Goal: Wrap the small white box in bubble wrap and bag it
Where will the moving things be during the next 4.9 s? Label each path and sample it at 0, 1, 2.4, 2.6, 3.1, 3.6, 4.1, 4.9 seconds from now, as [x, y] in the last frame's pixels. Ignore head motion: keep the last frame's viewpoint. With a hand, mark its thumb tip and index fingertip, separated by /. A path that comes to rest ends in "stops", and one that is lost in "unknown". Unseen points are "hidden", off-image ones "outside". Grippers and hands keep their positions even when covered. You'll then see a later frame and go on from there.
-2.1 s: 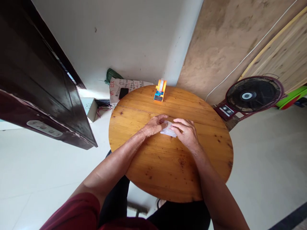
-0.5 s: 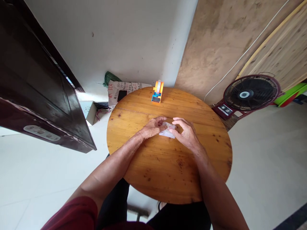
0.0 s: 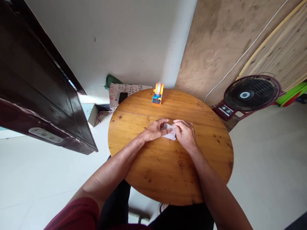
pinkish bubble wrap sheet: [169, 132] [172, 138] [172, 131] [172, 130] [171, 126] [168, 127] [171, 129] [168, 139]
left hand: [172, 132]/[170, 122] [172, 130]/[170, 132] [172, 129]/[165, 126] [166, 123]/[161, 123] [156, 113]/[152, 114] [163, 127]/[165, 118] [164, 129]/[169, 130] [169, 139]/[174, 119]
right hand: [175, 125]/[173, 128] [189, 118]/[187, 120] [183, 120]/[181, 121] [185, 119]/[182, 121] [192, 118]/[193, 119] [177, 131]/[175, 121] [184, 124]/[181, 133] [174, 142]/[172, 135]

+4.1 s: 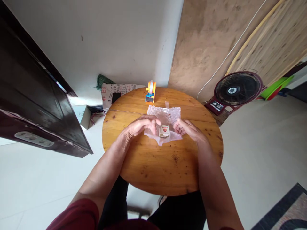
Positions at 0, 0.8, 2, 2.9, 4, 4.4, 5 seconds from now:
small white box with red logo: [165, 131] [165, 130] [195, 126] [195, 126] [189, 124] [143, 124] [171, 119]
pinkish bubble wrap sheet: [164, 125] [162, 134] [156, 129] stops
left hand: [157, 125]/[162, 126] [163, 135]/[167, 115] [165, 148]/[173, 130] [167, 145]/[170, 130] [167, 150]/[170, 132] [170, 133]/[169, 128] [164, 141]/[168, 130]
right hand: [176, 119]/[174, 128] [168, 138]/[166, 130] [144, 124]/[142, 122] [171, 132]/[171, 120] [186, 122]/[186, 116] [141, 120]/[139, 116] [171, 114]/[171, 113]

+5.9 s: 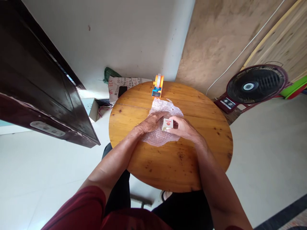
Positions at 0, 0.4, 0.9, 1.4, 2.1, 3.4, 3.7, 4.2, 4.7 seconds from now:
pinkish bubble wrap sheet: [162, 125] [162, 126] [162, 125] [162, 126] [163, 123] [168, 120] stops
left hand: [160, 121]/[170, 116] [160, 121]/[169, 116] [163, 122]/[169, 119] [163, 122]/[168, 119] [159, 121]/[165, 116] [167, 122]/[164, 124] [166, 123]/[164, 124] [166, 123]/[164, 126] [168, 125]/[164, 122]
right hand: [168, 130]/[168, 124] [168, 133]/[166, 123] [169, 131]/[167, 125] [168, 131]/[166, 124] [176, 120]/[174, 110] [172, 124]/[172, 124] stops

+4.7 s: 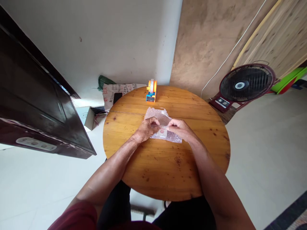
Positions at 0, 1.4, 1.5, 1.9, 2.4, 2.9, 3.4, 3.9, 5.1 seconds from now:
left hand: [163, 130]/[158, 127] [160, 129]/[161, 126] [160, 129]/[161, 126] [163, 129]/[161, 128] [163, 129]/[162, 127] [164, 128]/[162, 127] [149, 128]/[150, 127] [153, 133]/[145, 128] [154, 128]/[152, 129]
right hand: [167, 128]/[169, 129] [167, 128]/[167, 130] [166, 130]/[167, 131] [166, 128]/[166, 130] [168, 126]/[168, 129] [163, 131]/[163, 132] [162, 132]/[162, 133] [163, 133]/[163, 133] [163, 132]/[158, 130]

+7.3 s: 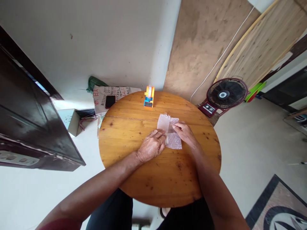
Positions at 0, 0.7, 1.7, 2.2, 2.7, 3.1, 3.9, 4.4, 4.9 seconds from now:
pinkish bubble wrap sheet: [169, 132] [168, 131] [166, 130] stops
left hand: [164, 142]/[168, 138] [164, 141]/[167, 139] [164, 142]/[169, 138] [159, 140]/[163, 135] [163, 136]/[162, 136] [165, 137]/[162, 139] stops
right hand: [173, 126]/[173, 130] [172, 138]/[172, 139] [167, 132]/[172, 123] [169, 133]/[173, 123] [166, 139]/[162, 124] [168, 138]/[161, 123] [169, 139]/[161, 126] [172, 126]/[172, 125] [166, 122]/[168, 124]

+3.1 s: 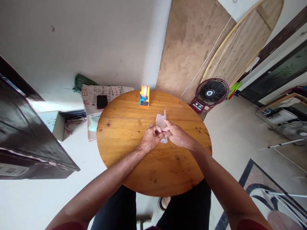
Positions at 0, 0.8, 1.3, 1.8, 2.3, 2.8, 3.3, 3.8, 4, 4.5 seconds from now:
pinkish bubble wrap sheet: [162, 127] [163, 126] [163, 127] [163, 126] [163, 125] [163, 125] [164, 125] [162, 130] [162, 132] [164, 137]
left hand: [164, 133]/[161, 135] [164, 134]/[162, 135] [162, 135]/[162, 135] [162, 135]/[162, 135] [162, 136]/[163, 132] [163, 135]/[165, 134] [162, 135]/[166, 132] [162, 134]/[156, 124] [161, 135]/[159, 126] [159, 136]/[160, 132]
right hand: [167, 134]/[159, 120] [168, 135]/[160, 123] [170, 123]/[169, 122] [163, 120]/[165, 121] [163, 119]/[163, 118] [162, 119]/[163, 118] [165, 118]/[164, 116] [166, 126]/[170, 127] [166, 131]/[168, 132] [166, 138]/[165, 138]

